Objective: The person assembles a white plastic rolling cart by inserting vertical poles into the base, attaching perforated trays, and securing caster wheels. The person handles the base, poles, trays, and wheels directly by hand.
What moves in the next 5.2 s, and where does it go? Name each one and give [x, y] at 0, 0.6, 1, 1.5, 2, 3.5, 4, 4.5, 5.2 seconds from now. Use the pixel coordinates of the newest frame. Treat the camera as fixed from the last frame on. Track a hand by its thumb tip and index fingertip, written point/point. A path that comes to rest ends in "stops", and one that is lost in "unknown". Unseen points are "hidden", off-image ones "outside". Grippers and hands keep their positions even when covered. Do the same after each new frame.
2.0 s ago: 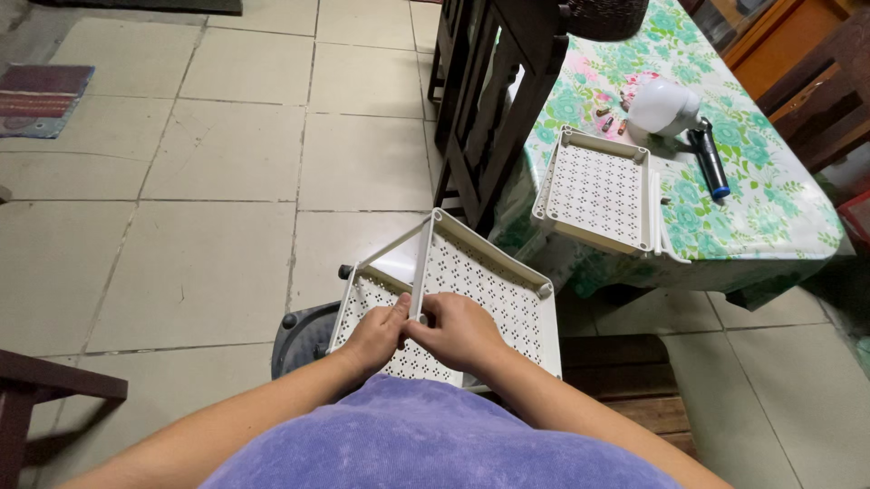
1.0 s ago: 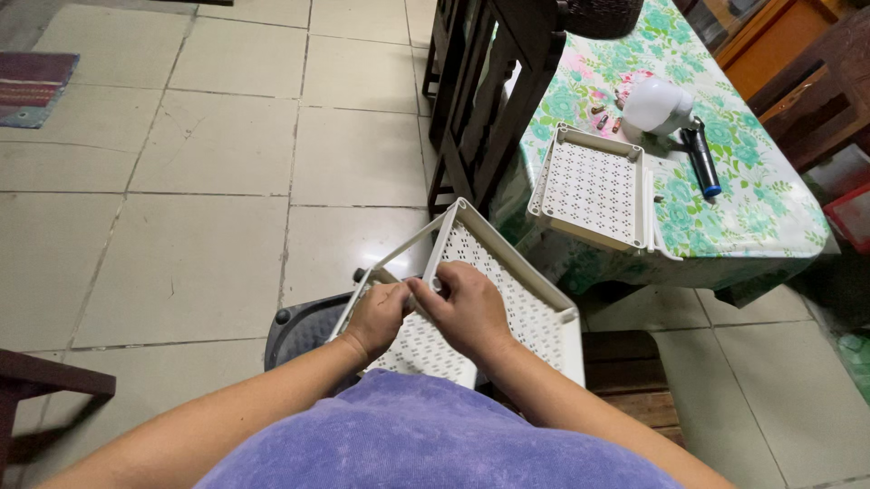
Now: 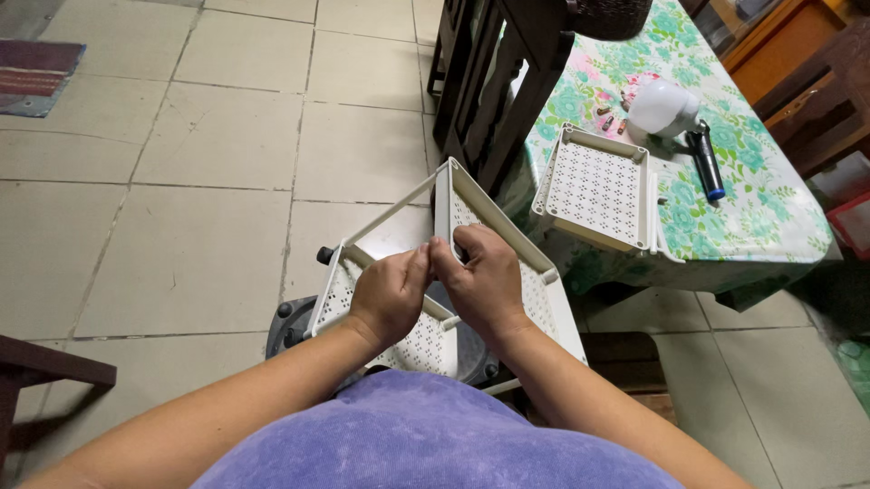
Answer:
white perforated tray: [508, 269] [510, 228] [514, 221] [496, 236] [496, 293] [435, 323] [400, 336] [430, 344] [401, 344]
white wheeled cart base with poles: [387, 319] [389, 301] [382, 284] [376, 310] [361, 275] [351, 217] [377, 213] [408, 246] [399, 226]
left hand: [425, 247]/[431, 277] [459, 274]/[442, 262] [465, 282]/[432, 310] [450, 268]/[432, 281] [433, 292]/[417, 295] [355, 176]/[380, 190] [362, 186]/[380, 212] [372, 217]/[385, 238] [365, 195]/[372, 218]
right hand: [434, 240]/[458, 263] [453, 226]/[482, 246] [450, 249]/[485, 270] [430, 239]/[468, 267] [449, 268]/[442, 288] [391, 274]/[421, 241] [403, 305]/[408, 285] [405, 320]/[416, 307] [397, 310]/[410, 294]

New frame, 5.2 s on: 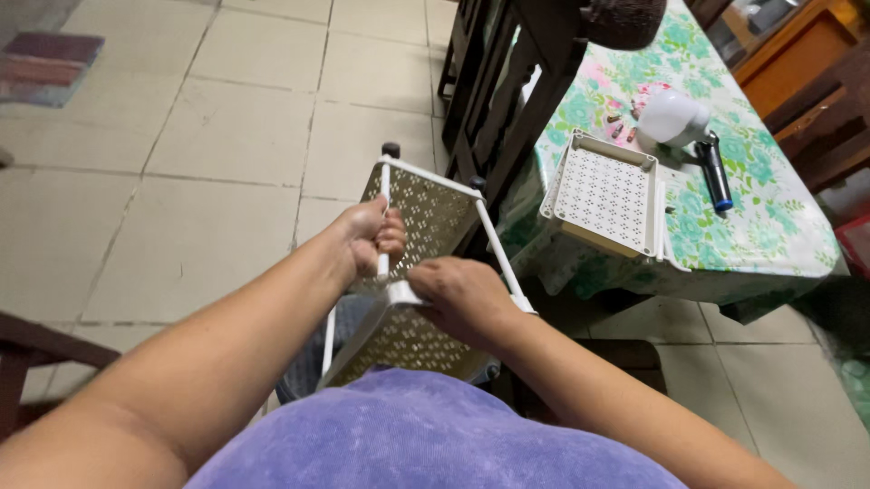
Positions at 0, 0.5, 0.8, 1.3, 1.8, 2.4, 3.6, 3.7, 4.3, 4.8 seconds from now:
white perforated tray: [415, 340] [403, 322] [415, 293] [400, 253] [440, 223] [439, 207] [410, 251] [410, 250] [406, 232] [405, 224]
white wheeled cart base with poles: [415, 224] [403, 240] [429, 273] [459, 329] [477, 317] [530, 314] [504, 368] [506, 370] [491, 351] [498, 343]
left hand: [382, 193]/[389, 215] [385, 193]/[401, 226] [401, 239]/[389, 226] [474, 327]/[449, 281] [465, 295]/[451, 296] [428, 221]/[418, 240] [432, 221]/[432, 235] [434, 220]/[434, 235] [423, 206]/[422, 217] [440, 230]/[432, 215]
right hand: [412, 306]/[425, 291] [433, 255]/[449, 256] [479, 223]/[474, 222] [497, 206]/[480, 211] [505, 194]/[504, 202] [418, 285]/[417, 274] [442, 247]/[441, 273] [441, 247]/[439, 273] [435, 261]/[442, 261] [466, 232]/[469, 242]

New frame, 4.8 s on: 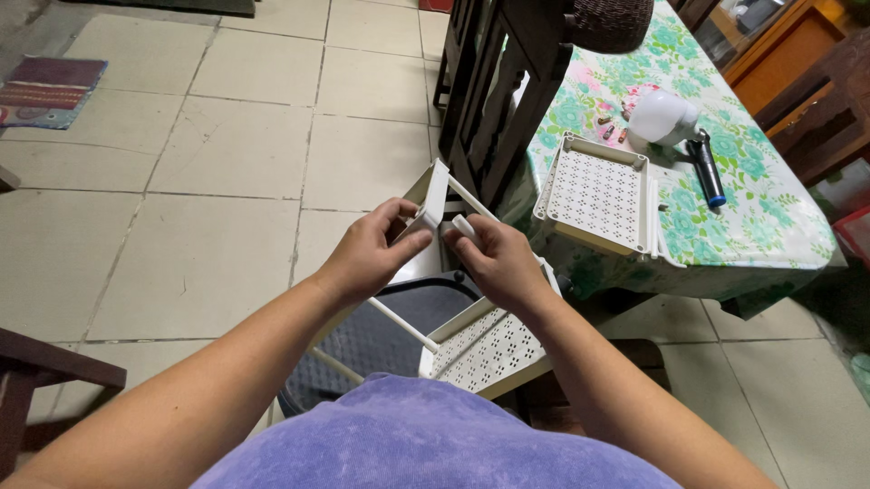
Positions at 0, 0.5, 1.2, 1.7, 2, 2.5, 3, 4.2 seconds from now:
white perforated tray: [394, 234] [407, 221] [387, 222] [375, 225] [388, 226] [408, 222] [421, 219] [418, 217]
white wheeled cart base with poles: [489, 346] [486, 332] [513, 288] [494, 278] [465, 342] [473, 343] [480, 344] [481, 338]
left hand: [427, 238]/[421, 224] [376, 289]/[361, 277] [404, 262]/[385, 255] [408, 210]/[408, 217] [436, 227]/[436, 233] [432, 247]/[418, 250] [421, 244]/[415, 251] [421, 240]/[416, 240]
right hand: [453, 239]/[458, 249] [478, 212]/[479, 223] [423, 279]/[429, 239] [395, 315]/[396, 305] [440, 251]/[429, 248] [466, 243]/[456, 256] [469, 237]/[464, 257] [484, 224]/[485, 255]

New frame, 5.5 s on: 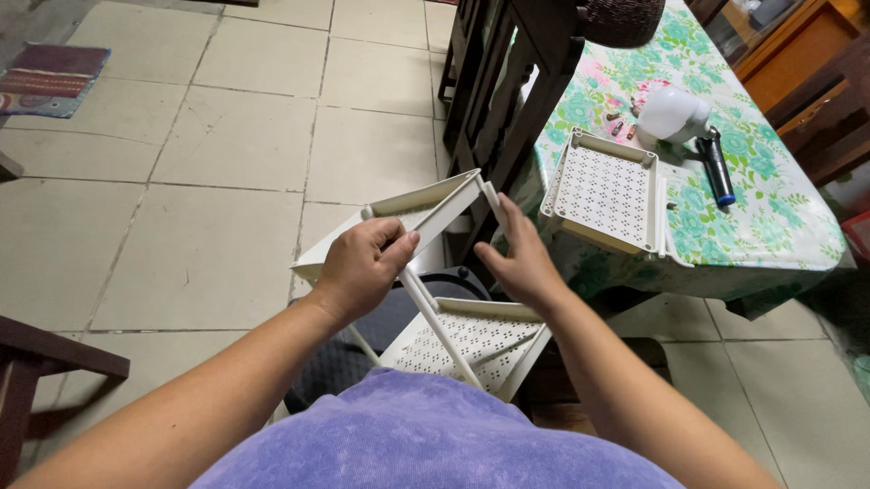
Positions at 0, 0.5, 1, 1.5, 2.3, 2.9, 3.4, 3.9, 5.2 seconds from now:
white perforated tray: [394, 228] [381, 225] [357, 237] [356, 238] [357, 216] [338, 195] [351, 188] [454, 179] [596, 193]
white wheeled cart base with poles: [462, 346] [478, 333] [468, 351] [467, 347] [466, 338] [487, 342] [486, 340] [511, 365] [630, 413]
left hand: [415, 235]/[397, 260] [405, 205]/[398, 233] [400, 205]/[394, 219] [392, 196]/[392, 215] [389, 173]/[385, 189] [331, 116]/[334, 142] [339, 128]/[335, 156] [412, 169]/[416, 179] [540, 228]/[545, 227]
right hand: [477, 245]/[499, 191] [428, 287]/[437, 298] [456, 250]/[461, 278] [449, 243]/[448, 268] [444, 229]/[453, 260] [415, 254]/[427, 277] [462, 236]/[475, 264] [517, 271]/[521, 297] [661, 362]/[662, 389]

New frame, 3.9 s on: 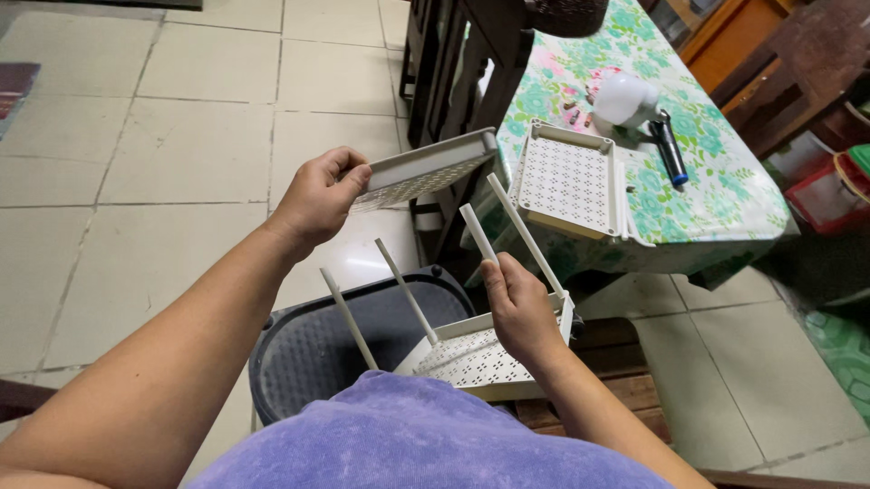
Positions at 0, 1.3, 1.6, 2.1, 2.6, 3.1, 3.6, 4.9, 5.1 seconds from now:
white perforated tray: [415, 174] [535, 180] [543, 181] [574, 177] stops
white wheeled cart base with poles: [487, 356] [603, 391] [603, 384] [568, 367] [455, 309] [446, 286] [447, 303] [363, 284] [369, 302]
left hand: [371, 165]/[376, 176] [505, 215]/[510, 213] [506, 221]/[518, 204] [471, 273]/[463, 238] [492, 361]/[464, 318] [427, 283]/[382, 226] [418, 254]/[405, 237] [382, 248]/[329, 178] [395, 252]/[298, 168]
right hand: [486, 262]/[492, 287] [629, 338]/[632, 363] [635, 336]/[634, 362] [622, 301]/[617, 334] [543, 177]/[529, 200] [572, 134]/[558, 169] [512, 174]/[503, 210] [506, 183]/[497, 211] [514, 200]/[502, 227]

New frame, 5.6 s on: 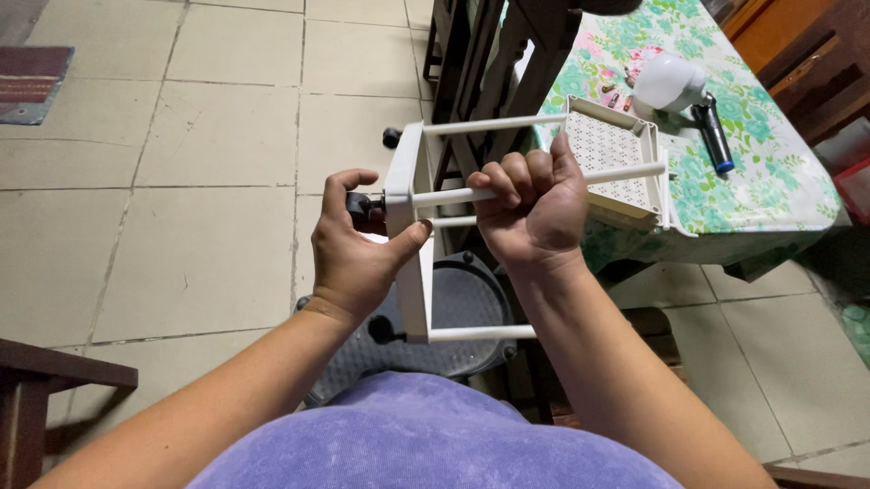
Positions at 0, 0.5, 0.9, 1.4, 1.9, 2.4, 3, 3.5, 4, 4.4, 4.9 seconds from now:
white wheeled cart base with poles: [411, 238] [435, 297] [445, 308] [444, 300] [360, 259] [331, 321] [323, 304] [288, 259] [294, 239] [295, 261] [315, 253]
left hand: [428, 227]/[374, 180] [421, 214]/[444, 202] [460, 219]/[451, 249] [457, 216]/[446, 243] [384, 231]/[366, 253] [383, 269]/[351, 278] [358, 274]/[335, 286] [347, 234]/[322, 232] [349, 231]/[327, 228] [375, 240]/[350, 239] [365, 240]/[340, 243]
right hand: [567, 134]/[548, 192] [598, 148]/[584, 196] [586, 145]/[581, 205] [572, 141]/[548, 183] [485, 178]/[450, 229] [467, 227]/[428, 263] [440, 218]/[408, 278] [410, 225]/[384, 233] [409, 197]/[368, 240] [431, 214]/[386, 243] [425, 210]/[389, 246]

